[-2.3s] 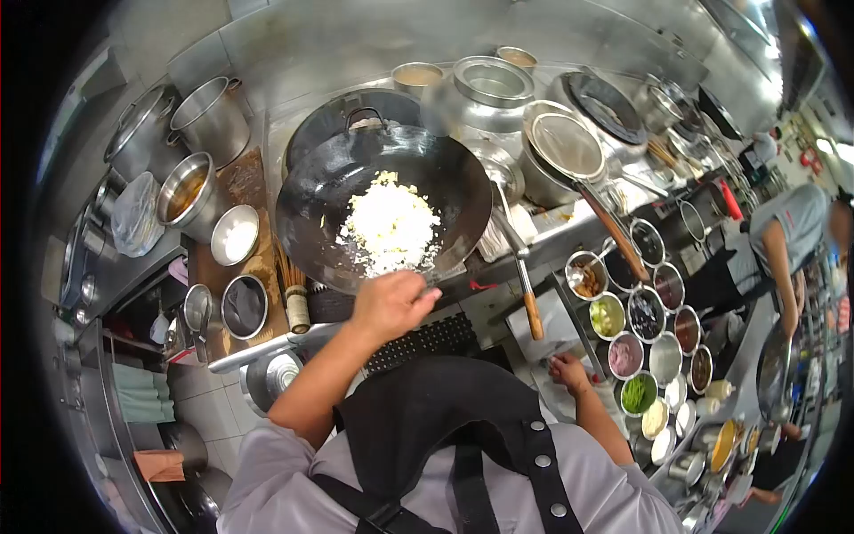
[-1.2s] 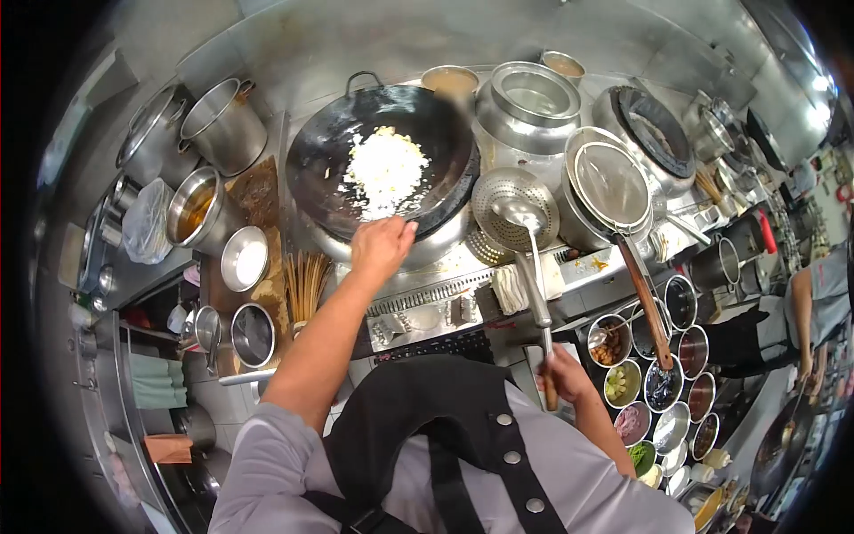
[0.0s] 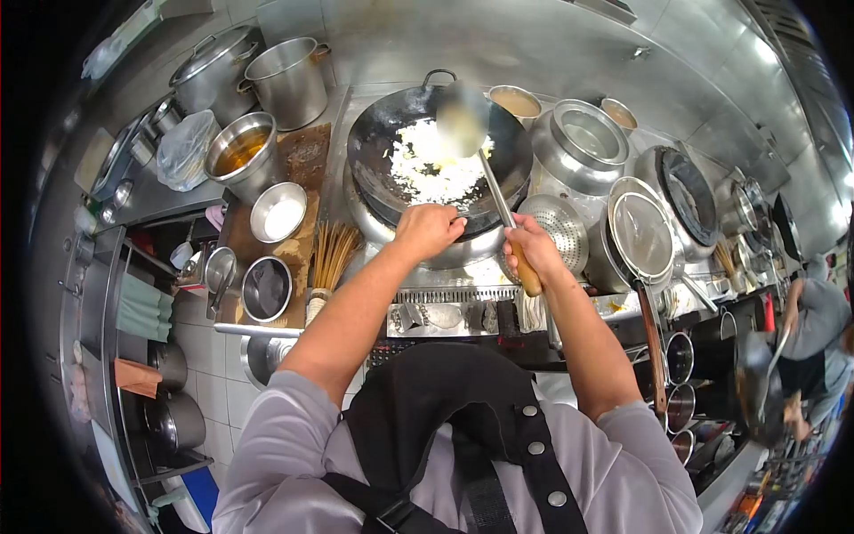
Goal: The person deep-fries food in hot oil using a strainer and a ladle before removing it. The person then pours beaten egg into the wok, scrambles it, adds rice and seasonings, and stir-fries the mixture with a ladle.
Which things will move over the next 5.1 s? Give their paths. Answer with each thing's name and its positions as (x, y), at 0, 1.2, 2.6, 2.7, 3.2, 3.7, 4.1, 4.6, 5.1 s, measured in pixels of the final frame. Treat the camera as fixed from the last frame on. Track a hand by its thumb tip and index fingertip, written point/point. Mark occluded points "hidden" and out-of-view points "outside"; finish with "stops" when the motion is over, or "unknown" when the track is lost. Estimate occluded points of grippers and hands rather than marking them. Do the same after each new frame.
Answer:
black wok: (439, 155) (430, 175) (427, 181) (423, 195) (428, 172) (429, 166) (428, 170) (428, 172) (425, 194)
steel ladle with wooden handle: (490, 180) (487, 242) (478, 112) (499, 100) (496, 122) (480, 144) (476, 145) (475, 126) (488, 106)
left hand: (466, 219)/(447, 224) (458, 253)/(432, 260) (453, 275)/(432, 282) (450, 303)/(426, 306) (446, 255)/(425, 261) (454, 246)/(435, 254) (453, 242)/(429, 250) (455, 260)/(431, 269) (445, 300)/(422, 306)
right hand: (507, 228)/(506, 216) (573, 341)/(566, 298) (497, 16)/(506, 24) outside outside/(562, 4) (586, 34)/(523, 51) (545, 12)/(501, 49) (534, 13)/(503, 39) outside/(534, 17)

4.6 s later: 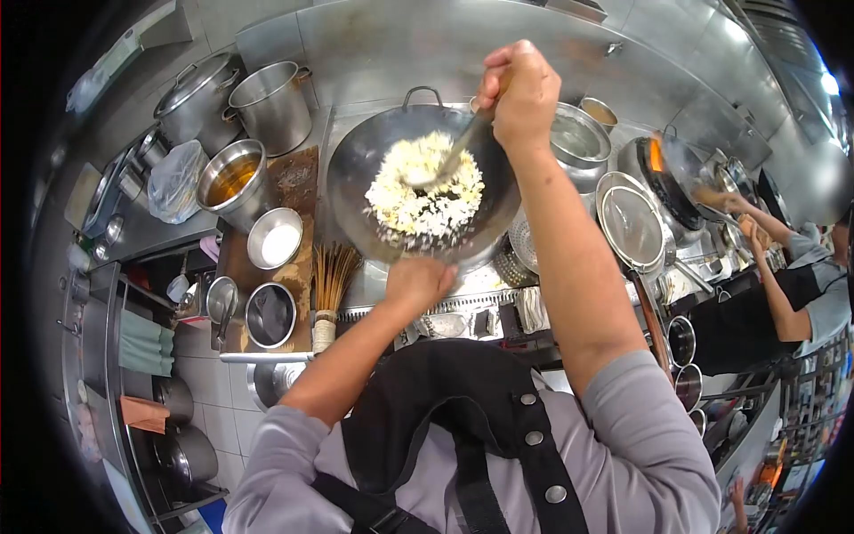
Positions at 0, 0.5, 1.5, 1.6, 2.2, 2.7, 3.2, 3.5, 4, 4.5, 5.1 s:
black wok: (423, 187) (422, 209) (418, 191) (418, 185) (421, 159) stops
steel ladle with wooden handle: (466, 139) (478, 120) (504, 45) (494, 58) (443, 130) (451, 98) (444, 114) (457, 115) (500, 140) (471, 152) (425, 143)
left hand: (457, 269)/(434, 280) (451, 309)/(428, 317) (442, 288)/(417, 291) unknown
right hand: (518, 30)/(490, 56) (516, 14)/(518, 34) unknown

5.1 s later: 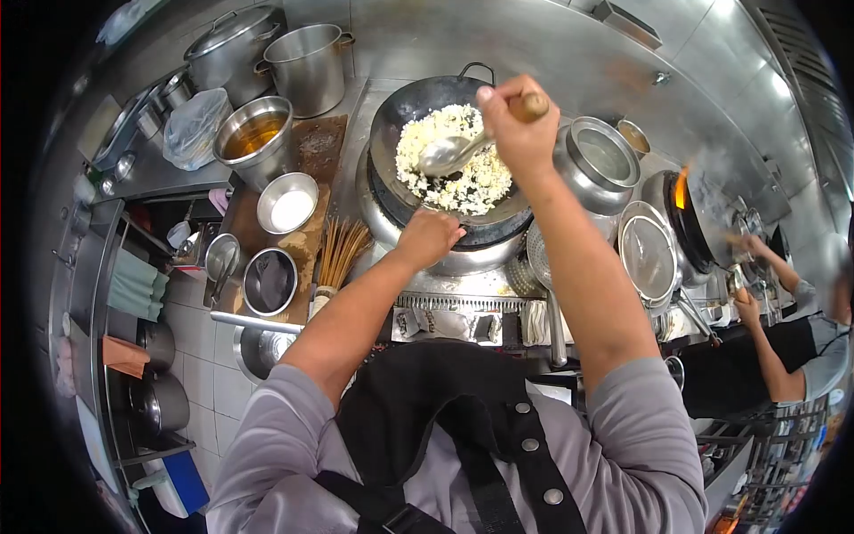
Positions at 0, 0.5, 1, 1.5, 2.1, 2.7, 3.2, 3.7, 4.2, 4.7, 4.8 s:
black wok: (458, 152) (459, 151) (459, 151) (462, 149) (461, 148) (459, 148) (458, 147) (458, 176) (452, 190) (454, 181) (443, 208)
steel ladle with wooden handle: (476, 142) (519, 114) (523, 142) (538, 152) (530, 128) (488, 112) (550, 132) (548, 153) (557, 168) (520, 158) (541, 135)
left hand: (464, 231)/(449, 231) (464, 231)/(448, 232) (465, 229)/(449, 232) (462, 229)/(449, 231) (464, 229)/(448, 230) (463, 228)/(448, 229) (464, 228)/(447, 232) (489, 248)/(468, 254) (476, 278)/(448, 281) (471, 275)/(445, 282) (458, 308)/(434, 311)
right hand: (481, 81)/(496, 94) (525, 38)/(536, 53) (551, 88)/(560, 100) (564, 89)/(574, 101) (540, 46)/(551, 63) (497, 43)/(508, 55) (589, 51)/(597, 65) (605, 63)/(613, 74) (624, 44)/(634, 55) (567, 57)/(576, 69) (602, 41)/(606, 53)

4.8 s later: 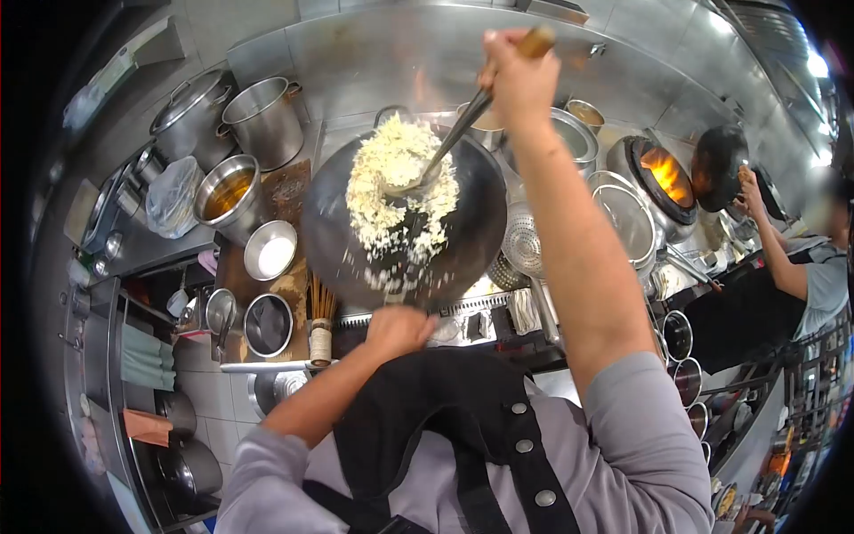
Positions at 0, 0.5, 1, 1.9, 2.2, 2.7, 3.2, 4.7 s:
black wok: (403, 220) (405, 219) (404, 202) (408, 192) (403, 209) (406, 193) (408, 184) (410, 171)
steel ladle with wooden handle: (456, 131) (479, 124) (469, 142) (444, 158) (467, 125) (454, 143) (437, 154) (445, 121)
left hand: (437, 308)/(416, 317) (436, 318)/(415, 325) (437, 285)/(416, 291) (436, 262)/(415, 271) (435, 301)/(412, 308) (433, 269)/(412, 277) (434, 261)/(415, 269) (419, 238)/(405, 241)
right hand: (486, 32)/(494, 42) outside/(516, 8) (486, 9)/(500, 17) (456, 39)/(466, 45) outside/(491, 10) (468, 20)/(482, 25) (450, 57)/(459, 65) (434, 58)/(446, 63)

